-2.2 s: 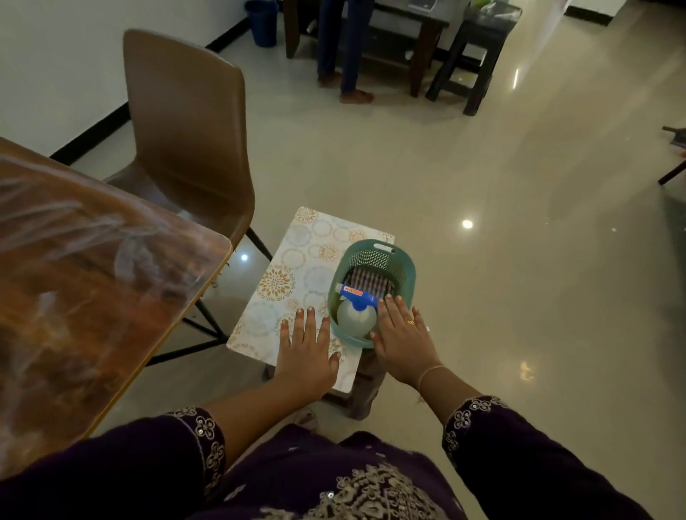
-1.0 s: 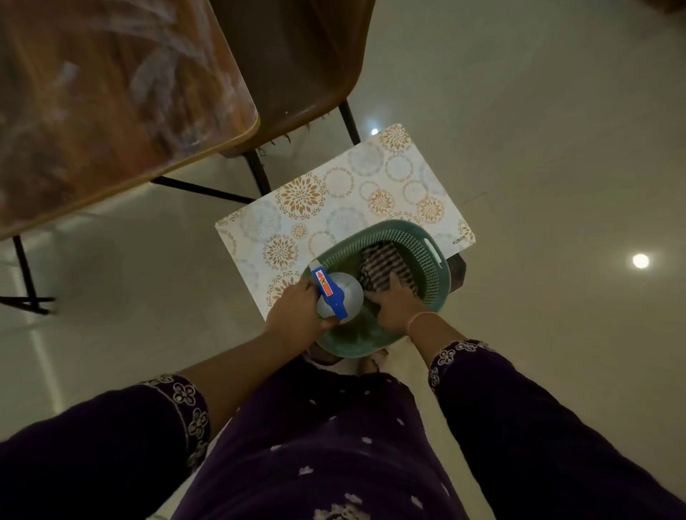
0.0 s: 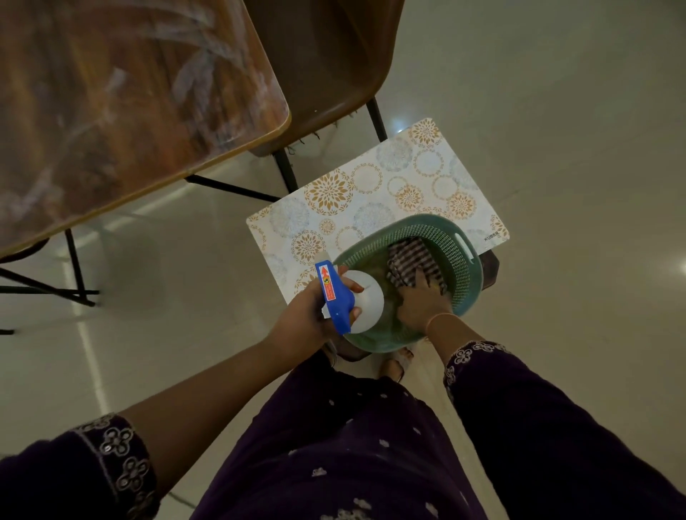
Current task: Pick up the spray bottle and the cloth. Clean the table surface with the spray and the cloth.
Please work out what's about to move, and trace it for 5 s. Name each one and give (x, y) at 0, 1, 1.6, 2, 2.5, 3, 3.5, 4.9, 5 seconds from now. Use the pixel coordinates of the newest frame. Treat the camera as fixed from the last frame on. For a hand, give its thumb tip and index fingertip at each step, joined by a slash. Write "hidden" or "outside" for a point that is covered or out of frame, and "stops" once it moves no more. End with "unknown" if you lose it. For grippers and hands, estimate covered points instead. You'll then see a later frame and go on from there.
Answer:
white spray bottle with blue trigger head: (348, 301) (320, 263) (309, 275) (311, 286) (270, 316) (77, 341) outside outside outside
checkered cloth: (415, 264) (415, 264) (417, 264) (428, 269) (396, 259) (118, 266) outside (71, 87) (103, 84)
left hand: (361, 312)/(363, 288) (335, 232)/(325, 207) (321, 246)/(319, 222) (326, 259)/(326, 234) (283, 282)/(283, 262) (80, 304)/(63, 288) outside outside outside
right hand: (397, 307)/(395, 284) (350, 259)/(332, 263) (396, 291)/(404, 274) (439, 271)/(440, 266) (408, 250)/(392, 243) (188, 224)/(152, 225) (24, 207)/(15, 190) (88, 85)/(99, 96) (113, 76)/(126, 90)

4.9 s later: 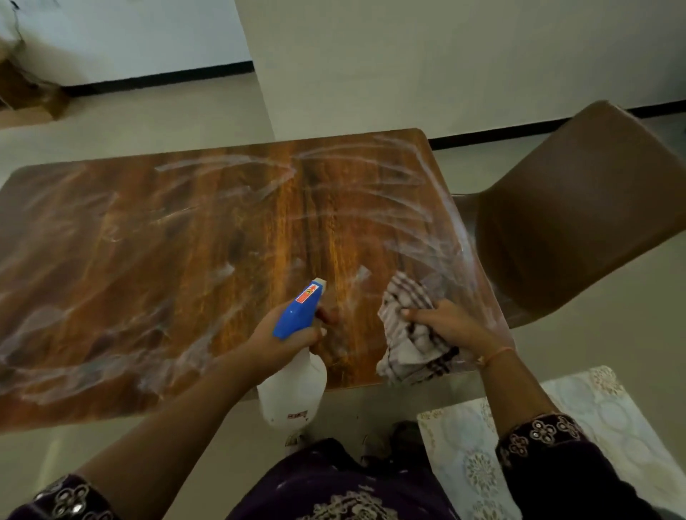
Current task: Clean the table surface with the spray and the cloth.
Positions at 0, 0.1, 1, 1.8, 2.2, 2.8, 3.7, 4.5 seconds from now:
white spray bottle with blue trigger head: (294, 365) (300, 363) (335, 377) (346, 398) (363, 402) (396, 379) (358, 399) (326, 398)
checkered cloth: (414, 330) (429, 328) (470, 336) (525, 354) (538, 366) (538, 340) (523, 335) (502, 319)
left hand: (321, 329)/(327, 323) (323, 321)/(327, 317) (366, 332)/(364, 334) (404, 372)/(393, 374) (423, 383)/(418, 381) (442, 358)/(433, 358) (416, 377)/(406, 374) (374, 367)/(369, 367)
right hand: (399, 314)/(402, 322) (418, 310)/(417, 318) (458, 315)/(466, 306) (514, 336)/(523, 349) (530, 347)/(536, 357) (537, 329)/(534, 335) (526, 319)/(523, 326) (505, 325)/(506, 322)

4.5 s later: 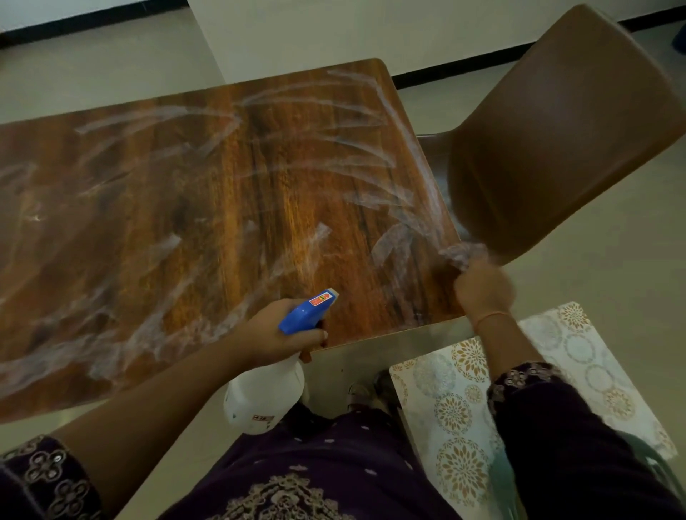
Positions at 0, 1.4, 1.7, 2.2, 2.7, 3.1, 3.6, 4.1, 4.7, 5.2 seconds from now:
white spray bottle with blue trigger head: (273, 372) (259, 360) (254, 362) (246, 366) (230, 365) (229, 355) (231, 365) (232, 370) (232, 389) (198, 432)
checkered cloth: (465, 268) (416, 281) (477, 272) (426, 293) (399, 296) (368, 302) (382, 285) (410, 284) (386, 288) (376, 290)
left hand: (326, 334)/(318, 335) (313, 323)/(299, 325) (310, 325)/(293, 326) (301, 328)/(293, 330) (282, 330)/(278, 329) (287, 321)/(284, 321) (283, 326)/(280, 327) (284, 326)/(276, 328) (289, 335)/(280, 336) (263, 367)/(257, 374)
right hand: (469, 273)/(472, 271) (420, 273)/(410, 263) (483, 250)/(475, 240) (400, 270)/(421, 264) (365, 294)/(398, 266) (354, 303)/(360, 273) (357, 274)/(373, 245) (388, 276)/(398, 248) (366, 282)/(376, 254) (354, 284)/(370, 257)

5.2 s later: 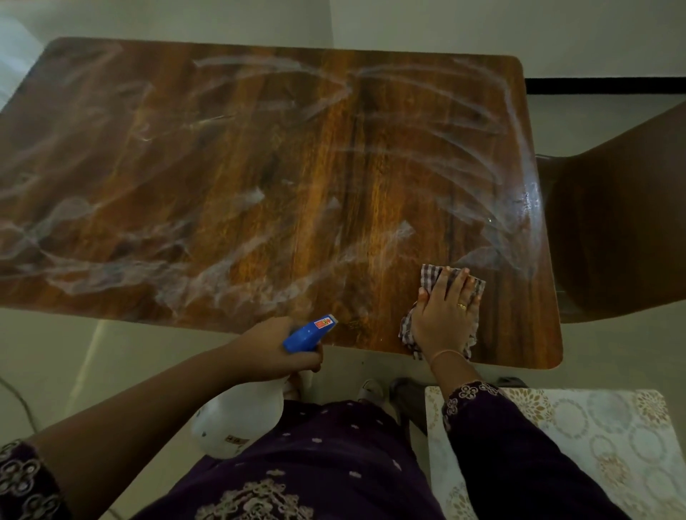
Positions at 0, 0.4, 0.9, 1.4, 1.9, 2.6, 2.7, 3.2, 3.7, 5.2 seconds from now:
white spray bottle with blue trigger head: (251, 397) (208, 374) (153, 348) (170, 336) (268, 304) (370, 290) (375, 290) (377, 298) (362, 280) (326, 270)
checkered cloth: (445, 309) (361, 318) (339, 294) (416, 294) (505, 309) (526, 293) (527, 293) (497, 265) (517, 269) (406, 235)
left hand: (326, 356)/(315, 359) (277, 339)/(274, 340) (222, 318)/(213, 318) (240, 309)/(229, 309) (337, 285)/(325, 283) (436, 278)/(420, 271) (438, 273)/(422, 269) (442, 273)/(416, 278) (424, 254)/(408, 262) (378, 241)/(368, 244)
right hand: (423, 295)/(448, 272) (339, 315)/(341, 281) (318, 281)/(345, 256) (392, 275)/(422, 256) (479, 299)/(509, 281) (499, 282)/(528, 266) (499, 282)/(528, 265) (466, 252)/(494, 232) (493, 260)/(516, 239) (384, 240)/(386, 209)

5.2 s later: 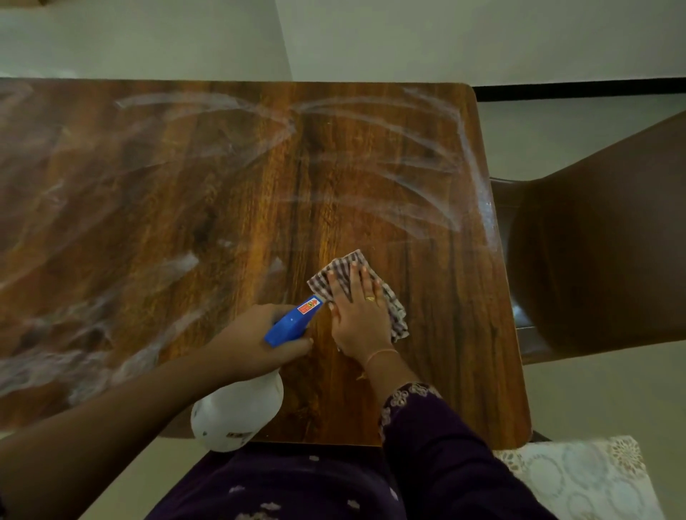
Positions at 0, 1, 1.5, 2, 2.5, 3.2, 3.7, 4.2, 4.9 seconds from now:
white spray bottle with blue trigger head: (249, 386) (221, 376) (212, 396) (218, 409) (228, 409) (223, 416) (216, 411) (201, 429) (102, 473)
checkered cloth: (358, 297) (425, 279) (367, 300) (378, 301) (424, 302) (349, 316) (434, 285) (403, 316) (326, 329)
left hand: (312, 338)/(301, 341) (283, 327)/(277, 327) (269, 340)/(257, 344) (273, 347)/(267, 350) (284, 347)/(278, 349) (281, 355)/(273, 356) (275, 350)/(269, 353) (264, 366)/(257, 369) (191, 412)/(181, 415)
right hand: (334, 305)/(334, 269) (402, 273)/(413, 246) (338, 304)/(345, 273) (381, 275)/(373, 273) (442, 271)/(432, 270) (322, 320)/(327, 280) (412, 278)/(434, 251) (385, 315)/(390, 280) (304, 324)/(323, 290)

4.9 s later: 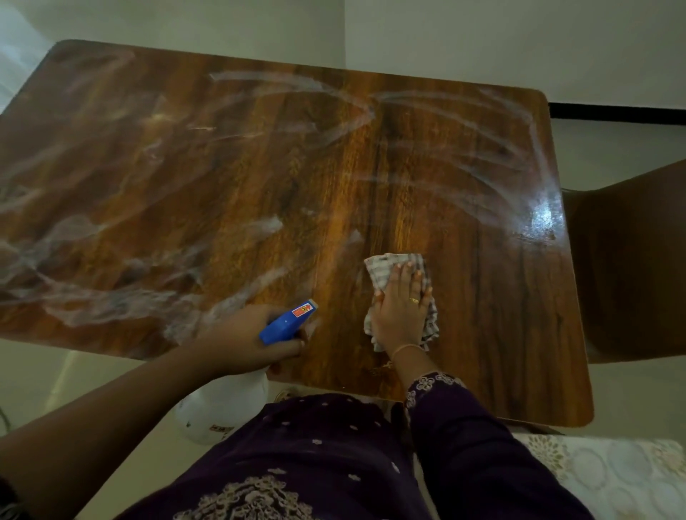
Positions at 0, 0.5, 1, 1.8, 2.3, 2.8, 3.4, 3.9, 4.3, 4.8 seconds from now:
white spray bottle with blue trigger head: (234, 384) (166, 390) (122, 404) (122, 395) (149, 381) (184, 349) (223, 325) (238, 333) (228, 338) (199, 359)
checkered cloth: (400, 299) (417, 339) (278, 337) (293, 335) (348, 300) (455, 288) (380, 276) (428, 231) (380, 252) (342, 256)
left hand: (304, 346)/(299, 345) (238, 350)/(239, 346) (200, 362)/(190, 366) (195, 351)/(191, 353) (219, 337)/(218, 338) (248, 305)/(244, 307) (280, 285)/(275, 287) (294, 293)/(288, 294) (282, 291)/(274, 295) (257, 308)/(251, 315)
right hand: (380, 293)/(400, 264) (401, 328)/(423, 300) (257, 334)/(279, 300) (274, 335)/(288, 300) (327, 295)/(349, 267) (437, 280)/(466, 263) (366, 277)/(372, 246) (410, 228)/(428, 204) (365, 259)/(359, 233) (324, 257)/(327, 227)

